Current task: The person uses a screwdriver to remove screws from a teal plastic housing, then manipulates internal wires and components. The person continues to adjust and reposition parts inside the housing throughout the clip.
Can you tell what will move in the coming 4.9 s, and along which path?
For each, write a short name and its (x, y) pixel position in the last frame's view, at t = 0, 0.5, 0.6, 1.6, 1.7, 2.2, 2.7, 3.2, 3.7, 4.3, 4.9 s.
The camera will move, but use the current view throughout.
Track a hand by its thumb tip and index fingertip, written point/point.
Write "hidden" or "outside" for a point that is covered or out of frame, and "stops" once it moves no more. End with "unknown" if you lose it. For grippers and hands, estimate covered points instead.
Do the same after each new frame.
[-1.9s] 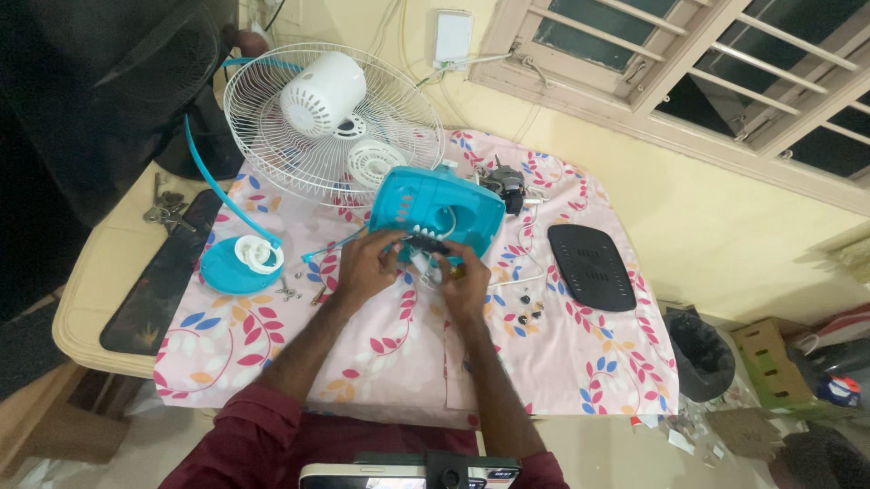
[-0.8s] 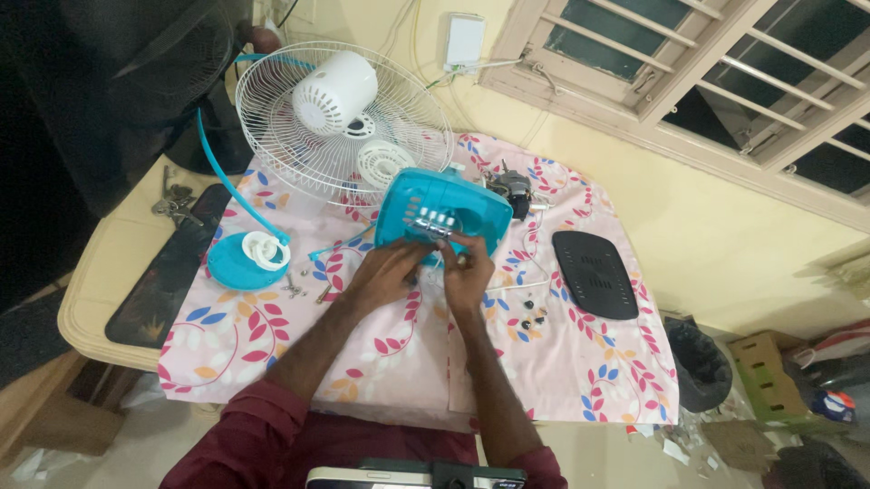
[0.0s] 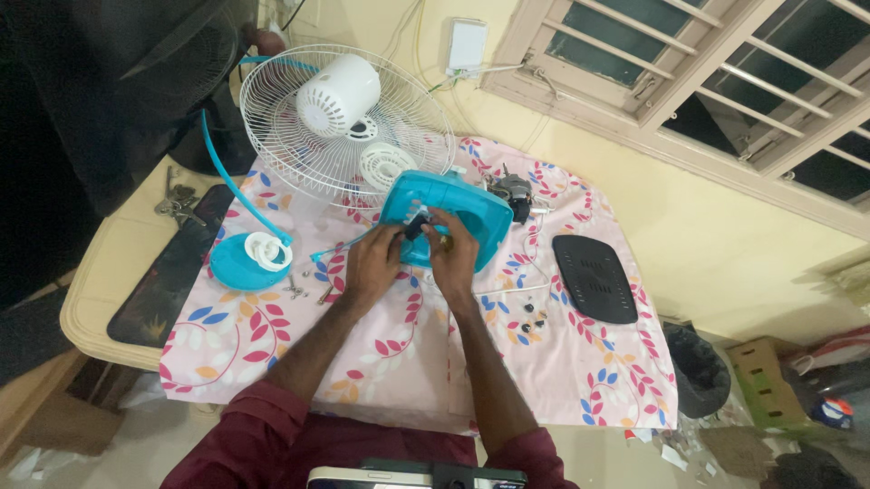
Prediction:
yellow-green handled screwdriver: (443, 239) (442, 232) (441, 233) (439, 231) (439, 229) (451, 236) (472, 270) (455, 266) (453, 270) (462, 264) (470, 273)
left hand: (399, 237)/(401, 228) (396, 233)/(396, 220) (396, 234)/(394, 215) (397, 233)/(396, 221) (396, 234)/(396, 219) (397, 236)/(403, 223) (399, 234)/(404, 206) (393, 243)/(414, 212) stops
right hand: (425, 225)/(431, 207) (423, 217)/(430, 206) (423, 215)/(430, 206) (423, 214)/(426, 199) (423, 215)/(427, 198) (432, 219)/(442, 211) (456, 250)/(465, 241) (439, 257)/(450, 247) (442, 263)/(456, 249) (458, 251)/(459, 241) (467, 252)/(465, 251)

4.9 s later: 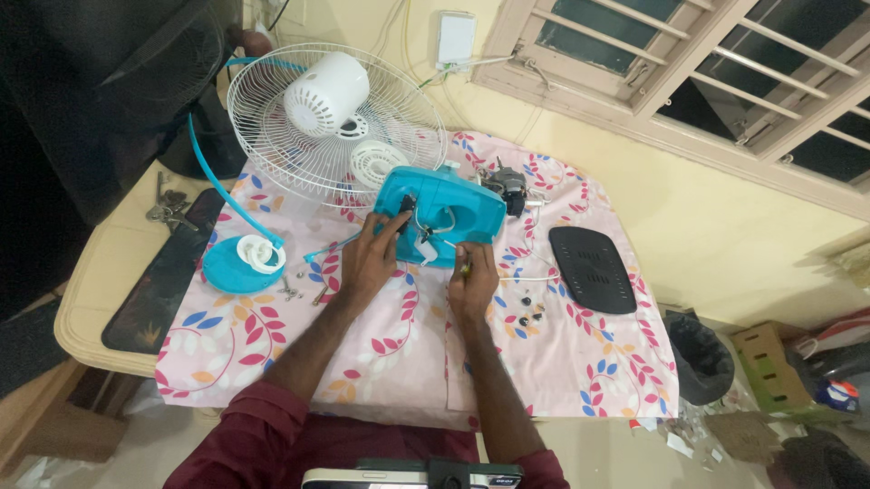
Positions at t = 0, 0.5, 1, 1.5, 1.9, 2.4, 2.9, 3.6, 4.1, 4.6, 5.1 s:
white cylindrical capacitor: (427, 251) (427, 251) (424, 251) (440, 246) (443, 241) (434, 243) (422, 251) (431, 233) (431, 222) stops
yellow-green handled screwdriver: (465, 269) (459, 265) (431, 271) (453, 268) (453, 271) (456, 268) (444, 267) (433, 251) (435, 240) (433, 242) (442, 255)
right hand: (462, 248)/(460, 247) (461, 267)/(457, 250) (417, 263)/(434, 245) (437, 253)/(451, 238) (439, 247)/(455, 230) (440, 251)/(451, 245) (428, 254)/(444, 228) (425, 250)/(432, 223) (428, 236)/(440, 224) (428, 238)/(429, 222) (431, 244)/(429, 226)

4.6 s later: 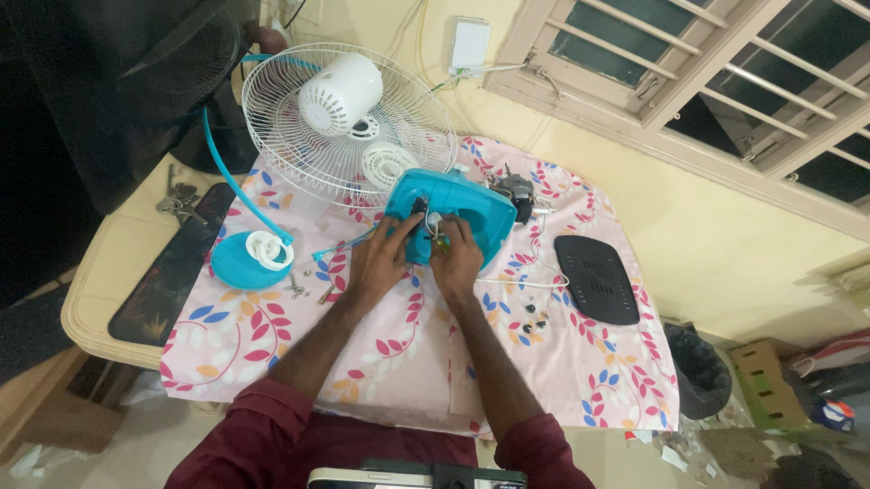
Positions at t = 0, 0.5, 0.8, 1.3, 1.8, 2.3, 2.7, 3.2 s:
white cylindrical capacitor: (435, 221) (437, 222) (435, 226) (437, 224) (440, 219) (443, 222) (462, 224) (463, 227)
yellow-green handled screwdriver: (442, 243) (451, 257) (471, 250) (449, 243) (461, 241) (480, 238) (496, 247) (496, 254)
right hand: (438, 239)/(439, 224) (440, 246)/(439, 228) (456, 241)/(461, 221) (442, 244)/(451, 222) (446, 238)/(464, 214) (452, 222)/(455, 220) (473, 226)/(474, 219) (471, 235)/(476, 225)

